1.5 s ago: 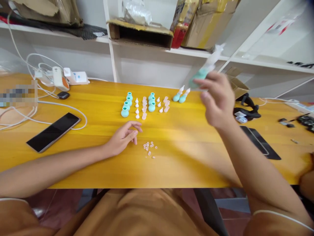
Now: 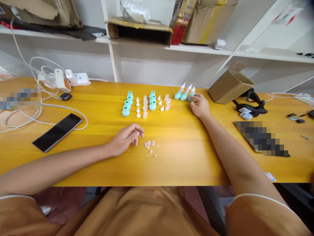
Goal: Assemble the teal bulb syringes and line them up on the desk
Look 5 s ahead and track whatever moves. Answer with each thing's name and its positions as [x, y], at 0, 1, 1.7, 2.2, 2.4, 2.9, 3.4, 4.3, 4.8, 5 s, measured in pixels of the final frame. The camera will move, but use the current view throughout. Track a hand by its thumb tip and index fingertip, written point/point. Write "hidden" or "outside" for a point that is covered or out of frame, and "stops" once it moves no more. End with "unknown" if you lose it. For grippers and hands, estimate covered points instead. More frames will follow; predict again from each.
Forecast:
white cone nozzle tip: [162, 109] [162, 109] [162, 109] [162, 109] [162, 109] [160, 109] [145, 123] [140, 138] [144, 135] [144, 135]
small clear ring: hidden hidden hidden hidden hidden [145, 144] [141, 135] hidden hidden hidden
left hand: [140, 132]/[142, 134] [141, 135]/[143, 136] [141, 142]/[146, 143] [142, 145]/[149, 144] [147, 145]/[148, 143] [144, 144]/[144, 145] [142, 137]/[141, 135] [145, 142]/[143, 140] [144, 135]/[143, 135] [144, 136]/[142, 134]
right hand: [191, 103]/[187, 98] [205, 95]/[200, 93] [168, 109]/[162, 110] [165, 111]/[160, 110] [165, 111]/[161, 110] [163, 112]/[159, 110] [156, 123]/[154, 122] [152, 138]/[151, 137] stops

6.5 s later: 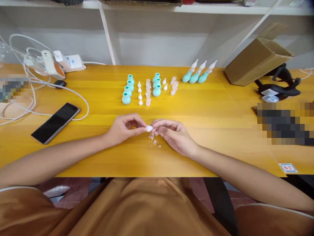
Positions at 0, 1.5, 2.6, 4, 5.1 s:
white cone nozzle tip: [149, 128] [143, 127] [144, 128] hidden hidden
translucent connector tube: [173, 92] [173, 92] [174, 91] [145, 129] [145, 131]
right hand: [158, 129]/[155, 127] [169, 104]/[165, 108] [172, 102]/[170, 90] [162, 132]/[160, 133] [169, 136]/[166, 138]

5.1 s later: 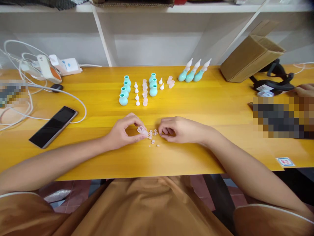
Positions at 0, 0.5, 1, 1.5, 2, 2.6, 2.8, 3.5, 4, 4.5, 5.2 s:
translucent connector tube: [143, 132] [144, 138] [144, 140] [143, 140] [143, 142] [144, 141] [143, 138] [143, 135] [142, 135] [144, 135] [165, 117]
small clear valve piece: [159, 134] [153, 140] [149, 141] hidden hidden hidden hidden hidden hidden hidden hidden
left hand: [145, 136]/[143, 130] [148, 146]/[146, 137] [149, 147]/[145, 139] [148, 150]/[144, 141] [147, 154]/[142, 143] [148, 152]/[142, 142] [148, 150]/[141, 140] [147, 144]/[140, 137] [147, 144]/[140, 136] [149, 144]/[143, 135] [139, 129]/[142, 124]
right hand: [167, 135]/[164, 138] [155, 143]/[155, 141] [151, 144]/[149, 143] [150, 144]/[147, 142] [149, 144]/[147, 142] [149, 144]/[147, 140] [150, 143]/[146, 137] [153, 145]/[144, 133] [154, 140]/[146, 130] [148, 142]/[145, 133] [163, 123]/[167, 117]

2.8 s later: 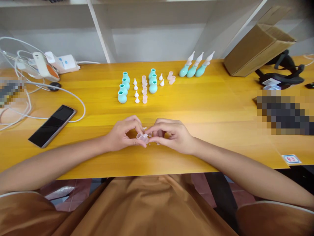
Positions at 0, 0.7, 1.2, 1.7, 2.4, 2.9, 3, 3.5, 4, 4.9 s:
white cone nozzle tip: [144, 128] [144, 128] [144, 128] [144, 128] [144, 128] [138, 127] [141, 127] [140, 126] [141, 127] [141, 129]
translucent connector tube: [142, 137] [142, 134] [142, 134] [143, 133] [165, 115] [160, 119] [160, 119] [152, 124] [151, 126] [150, 128]
left hand: [148, 148]/[140, 139] [147, 143]/[139, 135] [147, 142]/[140, 134] [148, 142]/[143, 133] [139, 127]/[142, 122] [139, 128]/[140, 127] [142, 129]/[140, 128] [144, 130]/[142, 125] [144, 132]/[142, 126] [144, 132]/[142, 129]
right hand: [149, 142]/[146, 135] [152, 143]/[143, 131] [153, 138]/[145, 128] [147, 140]/[144, 131] [163, 121]/[166, 114] [159, 125]/[160, 118] [158, 126]/[159, 118] [154, 128]/[154, 123] [154, 129]/[152, 126] [153, 131]/[149, 129]

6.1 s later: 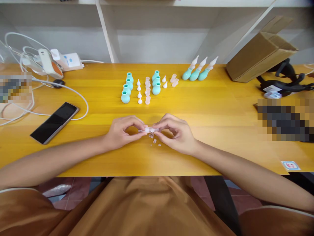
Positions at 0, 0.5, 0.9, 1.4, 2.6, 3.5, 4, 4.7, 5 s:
white cone nozzle tip: [146, 130] [146, 130] [142, 126] [139, 121] [137, 119] [143, 120] [144, 120] [143, 123] [143, 123]
translucent connector tube: [152, 130] [152, 130] [152, 127] [148, 122] [146, 121] [150, 119] [151, 119] [150, 124] [149, 125]
teal rubber bulb: [156, 90] [156, 90] [156, 90] [156, 90] [161, 102] [165, 116] [166, 120] [163, 127] [162, 128]
left hand: [146, 134]/[144, 131] [146, 134]/[144, 131] [144, 130]/[145, 125] [141, 124]/[141, 120] [139, 123]/[138, 119] [145, 122]/[141, 119] [145, 120]/[141, 120] [145, 120]/[138, 123] [145, 120]/[137, 124]
right hand: [156, 133]/[153, 130] [155, 134]/[152, 130] [153, 133]/[150, 125] [170, 101]/[166, 105] [161, 104]/[170, 98] [160, 127]/[163, 110] [159, 131]/[162, 118] [164, 131]/[162, 133] [163, 133]/[163, 140]

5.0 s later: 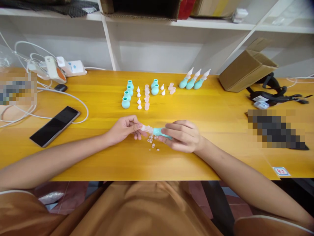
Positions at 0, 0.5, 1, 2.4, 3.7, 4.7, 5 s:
teal rubber bulb: [161, 133] [161, 132] [160, 132] [161, 133] [162, 129] [162, 128] [153, 130]
left hand: [145, 125]/[136, 128] [146, 128]/[135, 129] [147, 130]/[137, 129] [145, 134]/[136, 130] [144, 133]/[138, 133] [143, 133]/[142, 128] [142, 131]/[143, 128]
right hand: [162, 138]/[162, 144] [161, 137]/[160, 140] [163, 135]/[159, 135] [158, 139]/[158, 129] [157, 138]/[156, 126] [157, 138]/[158, 124] [159, 142]/[153, 141]

